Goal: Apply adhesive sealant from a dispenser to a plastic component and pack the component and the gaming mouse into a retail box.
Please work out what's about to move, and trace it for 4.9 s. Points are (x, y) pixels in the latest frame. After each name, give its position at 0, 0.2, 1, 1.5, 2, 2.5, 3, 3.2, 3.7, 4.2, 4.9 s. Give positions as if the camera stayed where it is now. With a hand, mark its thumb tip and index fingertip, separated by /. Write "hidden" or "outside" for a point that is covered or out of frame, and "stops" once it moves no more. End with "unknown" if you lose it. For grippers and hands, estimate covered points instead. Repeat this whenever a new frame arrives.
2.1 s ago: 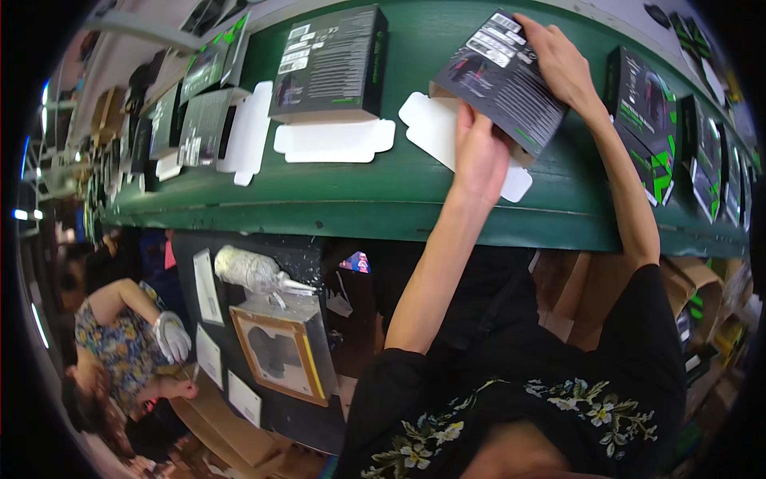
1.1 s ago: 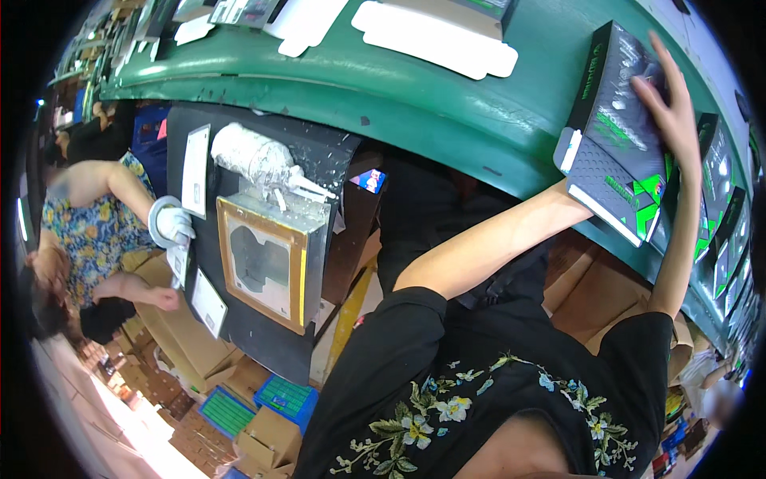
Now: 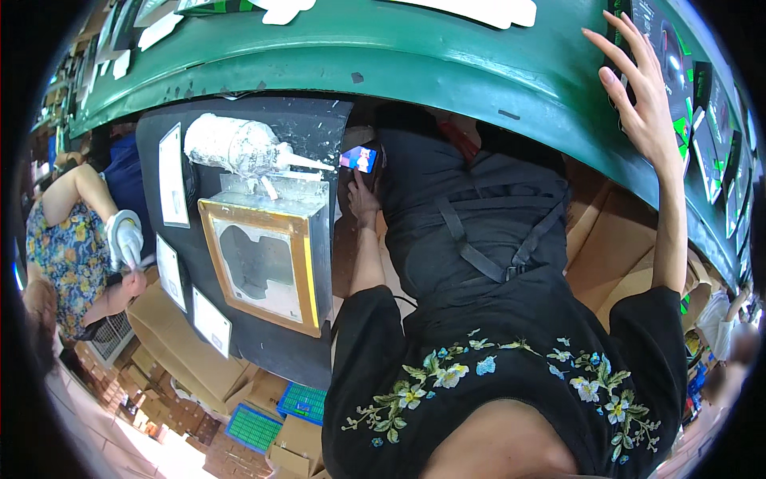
tape-wrapped glue bottle: (236, 145) (236, 145) (236, 145) (236, 145) (236, 145) (217, 138) (146, 254) (186, 261) (178, 286) (167, 283) (256, 166)
white-backed plastic mouse tray: (174, 175) (174, 175) (174, 175) (173, 184) (173, 288) (264, 268) (285, 252) (296, 263) (289, 289) (285, 285) (255, 335)
left hand: (379, 182)/(353, 169) (379, 179)/(351, 167) (421, 323)/(439, 298) (174, 142)/(176, 131) (134, 349)/(142, 339) (237, 311)/(245, 311) (246, 296)/(251, 294) (247, 301)/(255, 300) (257, 329)/(263, 328) (256, 327)/(261, 326) (253, 382)/(231, 356)
right hand: (602, 66)/(590, 27) (606, 71)/(599, 36) outside outside (219, 148)/(253, 100) (204, 173)/(209, 145) (167, 295)/(136, 262) (204, 295)/(164, 265) (189, 309)/(162, 285) (168, 305)/(137, 281) (226, 181)/(213, 127)

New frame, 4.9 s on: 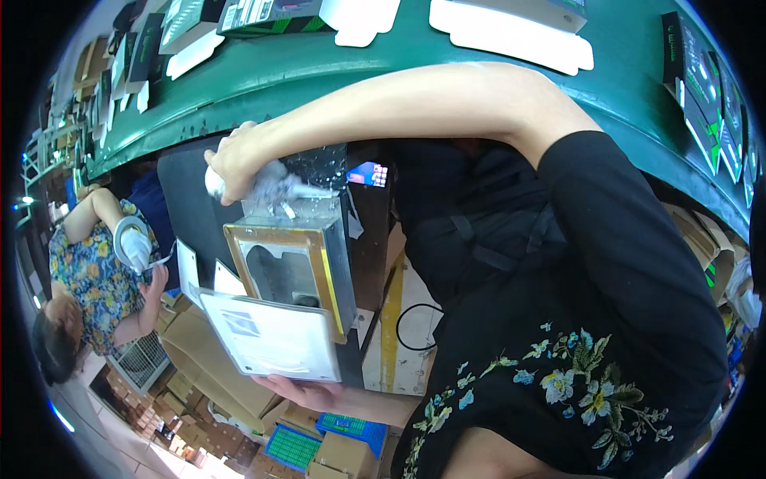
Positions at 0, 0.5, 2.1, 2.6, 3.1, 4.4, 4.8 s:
tape-wrapped glue bottle: (257, 182) (238, 170) (238, 170) (238, 170) (238, 170) (194, 257) (186, 239)
black and green retail box: (533, 12) outside outside outside (636, 9) stops
white-backed plastic mouse tray: (270, 338) (467, 66) outside hidden hidden hidden hidden
white-backed plastic mouse tray: (233, 303) (233, 303) (233, 303) (233, 303) (244, 299) (316, 252) (311, 253)
left hand: (267, 379)/(248, 358) (400, 94)/(381, 70) (592, 25)/outside (603, 48)/(594, 13) (218, 292)/(222, 276) (262, 305)/(264, 297) (260, 306)/(263, 299)
right hand: (231, 197)/(216, 153) outside outside outside (313, 2)/outside (209, 291)/(168, 263) (186, 267)/(158, 247)

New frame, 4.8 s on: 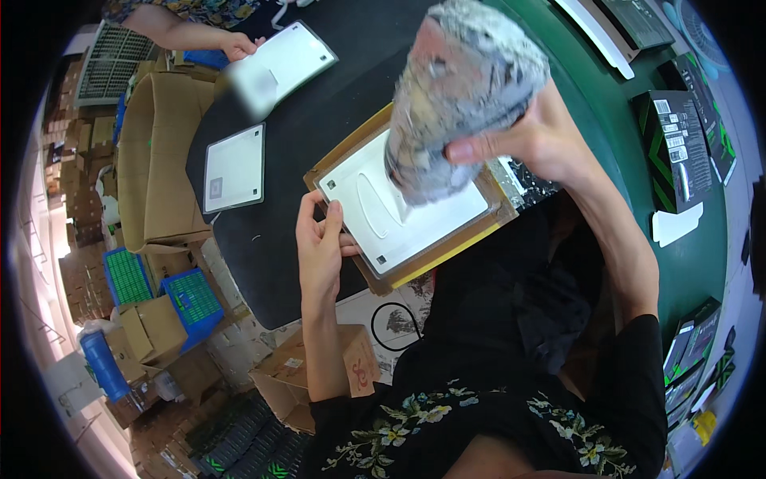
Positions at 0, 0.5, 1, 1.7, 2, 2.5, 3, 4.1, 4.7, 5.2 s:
tape-wrapped glue bottle: (461, 102) (516, 43) (500, 65) (482, 111) stops
black and green retail box: (673, 150) (673, 150) (673, 150) (681, 223) (704, 249) (700, 282) (708, 295) (718, 339) (686, 360) (686, 360)
white-backed plastic mouse tray: (401, 204) (404, 187) (310, 190) (610, 288) (630, 280) (636, 251) (671, 261) hidden hidden hidden
white-backed plastic mouse tray: (281, 67) (281, 67) (281, 67) (281, 67) (281, 67) (281, 67) (281, 67) (281, 67) (281, 67) (295, 165)
left hand: (336, 200)/(338, 195) (337, 200)/(337, 189) (275, 225)/(261, 195) (586, 271)/(585, 225) (619, 268)/(620, 233) (628, 233)/(626, 200) (685, 262)/(685, 240) (682, 317)/(696, 303) (530, 275)/(551, 264) (307, 136)/(329, 124)
right hand: (443, 127)/(432, 54) (500, 85)/(496, 20) (482, 50)/(491, 28) (671, 162)/(680, 144) (717, 234)/(718, 231) (719, 271)/(709, 264) (721, 279)/(706, 273) (710, 273)/(725, 264) (739, 226)/(737, 222) (719, 248)/(726, 244)

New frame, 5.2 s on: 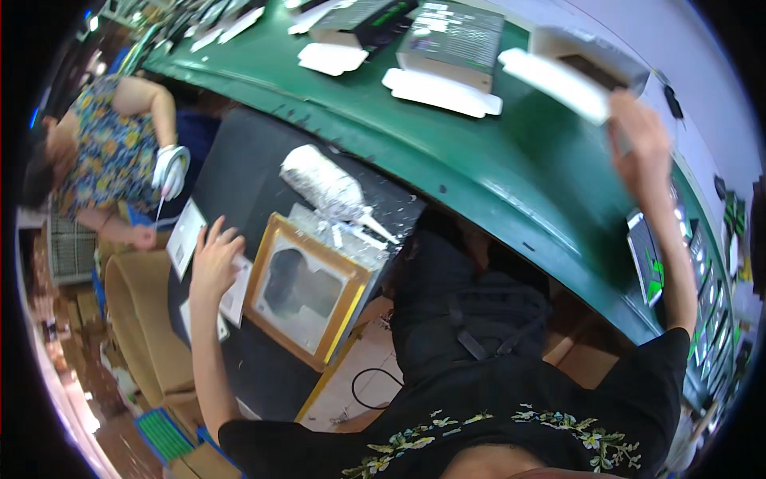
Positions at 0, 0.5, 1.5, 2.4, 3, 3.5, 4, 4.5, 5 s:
tape-wrapped glue bottle: (324, 184) (324, 184) (252, 231) (305, 184) (327, 173) (322, 170) stops
black and green retail box: (586, 62) (610, 146) (610, 146) (610, 146) (610, 146) (623, 169) (635, 165) (651, 173) (630, 188)
white-backed plastic mouse tray: (233, 287) (233, 281) (318, 294) (310, 286) (266, 312) (551, 191) (584, 178) (609, 173) (629, 170)
left hand: (229, 262)/(239, 248) (189, 325)/(186, 321) (266, 308)/(270, 308) (264, 310)/(266, 306) (268, 337)/(240, 295) (517, 189)/(506, 159) (583, 165)/(573, 143) (619, 223)/(630, 202) (627, 224)/(644, 202)
right hand: (621, 120)/(623, 110) (423, 182)/(428, 160) (256, 256)/(238, 208) (305, 206)/(290, 156) (308, 170)/(327, 139) (634, 132)/(633, 119) (654, 135)/(643, 130) (701, 143)/(673, 136) (691, 162)/(668, 136)

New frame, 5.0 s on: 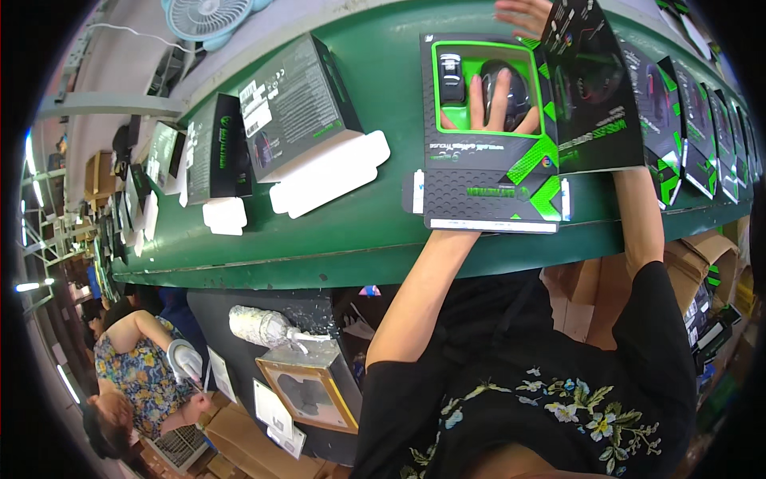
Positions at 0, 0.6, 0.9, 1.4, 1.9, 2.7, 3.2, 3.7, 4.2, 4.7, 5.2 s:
tape-wrapped glue bottle: (261, 326) (261, 326) (261, 326) (261, 326) (263, 325) (261, 419) (230, 388) (228, 382) (250, 325) (260, 339) (260, 339)
black and green retail box: (491, 132) (576, 114) (619, 127) stops
black and green retail box: (297, 108) (297, 108) (297, 108) (296, 136) (277, 211) (277, 211) (277, 211) (277, 211) (277, 211) (340, 150) (405, 109)
white-backed plastic mouse tray: (273, 410) (273, 410) (270, 414) (282, 421) (324, 379) (345, 374) (337, 375) (334, 372) (321, 408) (407, 289) (383, 194)
left hand: (533, 154)/(535, 108) (517, 319)/(517, 285) (266, 406)/(264, 393) (258, 431)/(255, 428) (307, 433)/(300, 429) (308, 424)/(310, 419) (306, 424)/(310, 420) (308, 426)/(303, 417) (312, 450)/(289, 449) (361, 359)/(326, 335) (346, 231)/(330, 205)
right hand: (550, 7)/outside (519, 56)/(511, 41) (414, 57)/(376, 20) (338, 184)/(309, 141) (252, 343)/(256, 298) (275, 433)/(249, 415) (243, 397)/(225, 378) (242, 393)/(219, 369) (236, 338)/(225, 296) (259, 106)/(249, 81) (417, 42)/(413, 25)

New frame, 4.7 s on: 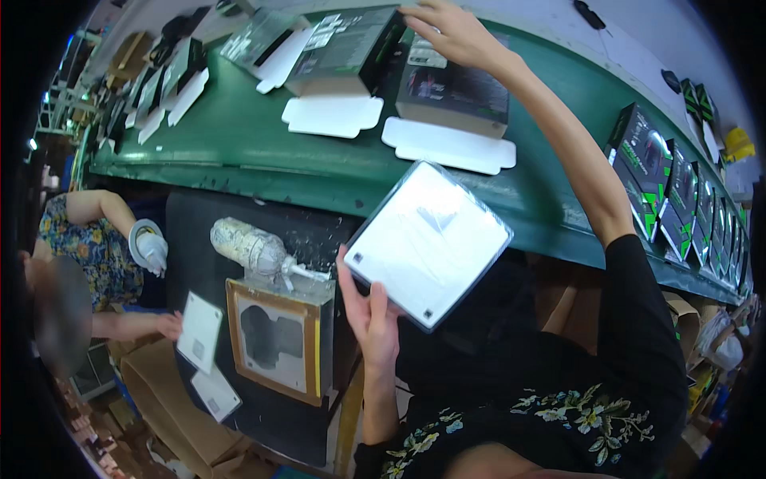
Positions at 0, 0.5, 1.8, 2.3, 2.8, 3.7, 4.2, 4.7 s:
tape-wrapped glue bottle: (250, 247) (250, 247) (250, 247) (250, 247) (250, 247) (165, 275) (201, 292) (204, 262)
black and green retail box: (455, 84) (491, 93) (507, 118) (521, 126) (535, 153) stops
white-backed plastic mouse tray: (429, 243) (448, 146) (479, 103) hidden hidden hidden hidden hidden
white-backed plastic mouse tray: (199, 332) (199, 332) (199, 332) (199, 332) (219, 345) (278, 333) stops
left hand: (377, 283)/(341, 252) (418, 152)/(403, 133) (535, 154)/(533, 117) (516, 258)/(516, 233) (206, 330)/(215, 316) (260, 367)/(251, 360) (253, 365)/(250, 356) (251, 366)/(249, 356)
right hand: (406, 27)/(399, 11) (519, 55)/(515, 47) (515, 50)/(515, 33) (494, 108)/(493, 84) (264, 238)/(267, 198) (161, 289)/(130, 224) (213, 324)/(192, 295) (219, 297)/(194, 266)

